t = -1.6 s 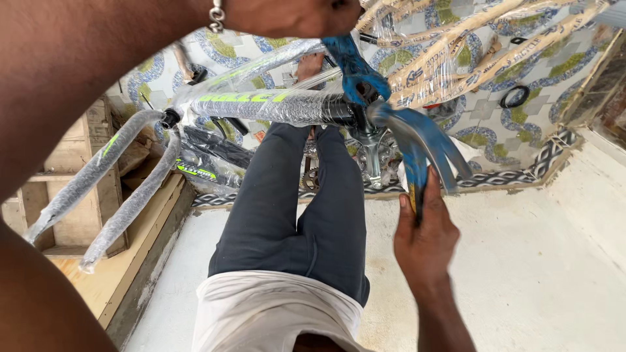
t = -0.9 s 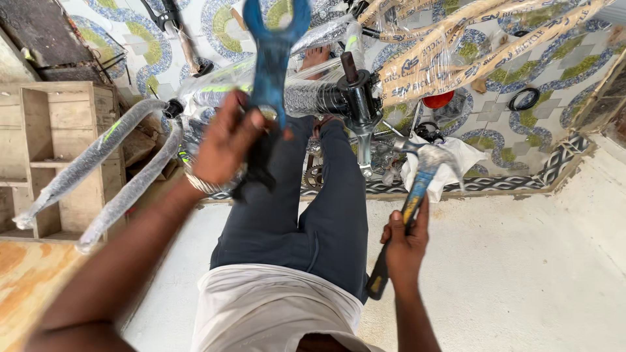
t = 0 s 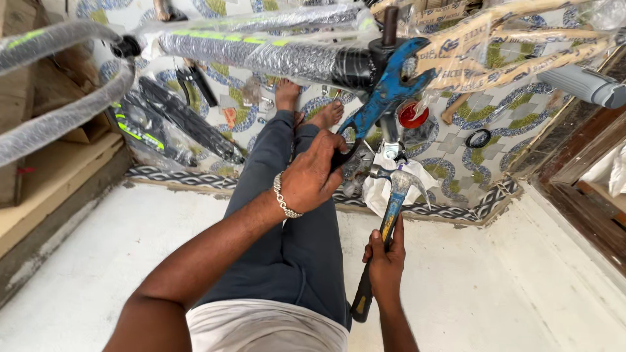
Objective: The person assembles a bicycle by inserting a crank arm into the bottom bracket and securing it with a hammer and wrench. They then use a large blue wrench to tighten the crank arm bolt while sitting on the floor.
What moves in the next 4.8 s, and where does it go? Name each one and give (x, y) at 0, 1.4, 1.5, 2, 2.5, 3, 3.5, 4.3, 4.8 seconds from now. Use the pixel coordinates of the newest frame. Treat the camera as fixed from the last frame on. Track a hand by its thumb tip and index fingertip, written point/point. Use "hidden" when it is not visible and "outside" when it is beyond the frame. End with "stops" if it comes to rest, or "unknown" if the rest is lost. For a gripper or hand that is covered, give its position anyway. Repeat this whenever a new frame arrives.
large blue wrench: (377, 103) (377, 106) (375, 108) (345, 99) (378, 99) (378, 101) (380, 108) (375, 102) (370, 105)
blue claw hammer: (390, 220) (483, 157) (548, 198) (519, 192) (464, 192) (463, 153) (475, 154) (598, 341) (489, 165)
left hand: (338, 169)/(341, 145) (366, 174)/(348, 131) (366, 173)/(347, 131) (345, 160)/(327, 120) (367, 171)/(353, 127) (368, 171)/(354, 127) (367, 172)/(353, 128) (362, 170)/(351, 126) (357, 173)/(347, 128)
right hand: (375, 231)/(397, 210) (452, 192)/(508, 166) (487, 216)/(562, 213) (463, 211)/(533, 194) (433, 211)/(483, 185) (439, 184)/(493, 162) (451, 183)/(510, 159) (515, 260)/(619, 281) (453, 181)/(525, 157)

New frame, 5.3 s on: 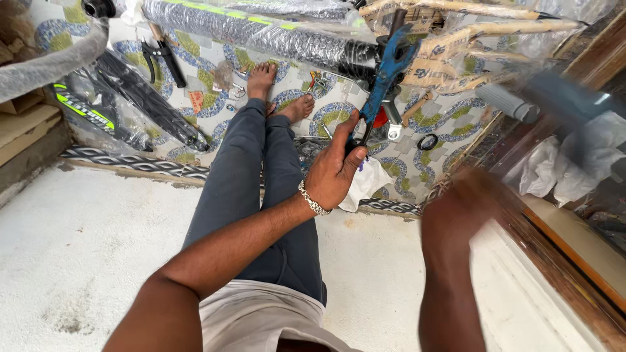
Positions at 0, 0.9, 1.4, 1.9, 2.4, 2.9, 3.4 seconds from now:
large blue wrench: (379, 90) (377, 93) (379, 87) (332, 81) (205, 110) (190, 137) hidden
blue claw hammer: (533, 147) (489, 155) (602, 273) (482, 192) (363, 219) (359, 172) (348, 161)
left hand: (364, 149)/(353, 112) (363, 154)/(356, 118) (361, 152)/(353, 115) (320, 143)/(311, 100) (190, 146)/(182, 113) (191, 167)/(173, 145) (272, 92)/(269, 74)
right hand: (455, 163)/(509, 133) (445, 177)/(497, 167) (570, 238)/outside (447, 195)/(499, 180) (354, 210)/(369, 197) (354, 192)/(365, 170) (438, 120)/(449, 111)

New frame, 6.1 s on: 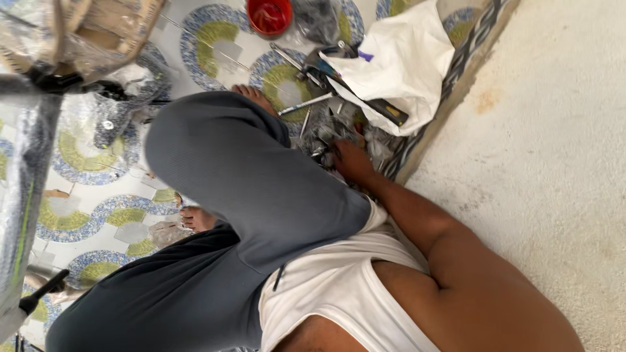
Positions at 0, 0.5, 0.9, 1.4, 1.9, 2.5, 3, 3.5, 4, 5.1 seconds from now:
white bag with purple mark: (401, 66) (408, 73) (394, 79) stops
crankset in clear plastic bag: (326, 135) (326, 135) (329, 141) (336, 144) outside (95, 97) (73, 127) (96, 114) (122, 101) (120, 124)
right hand: (333, 155)/(334, 145) (378, 99)/(386, 91) (329, 171)/(345, 152) (342, 137)/(339, 135) outside (125, 102)/(106, 120) (89, 121)/(91, 118) (124, 119)/(151, 121) (129, 92)/(121, 96) (130, 95)/(123, 102)

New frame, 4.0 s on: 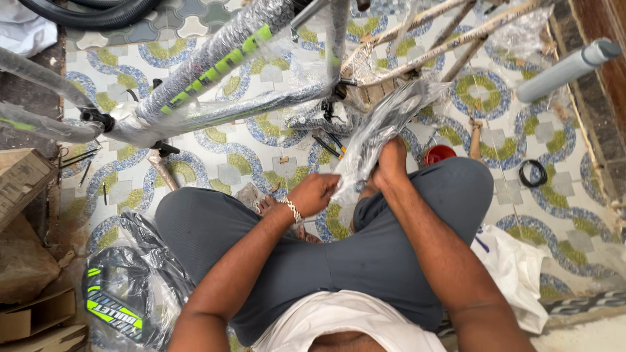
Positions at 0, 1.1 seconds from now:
left hand: (338, 185)/(339, 183) (346, 182)/(360, 175)

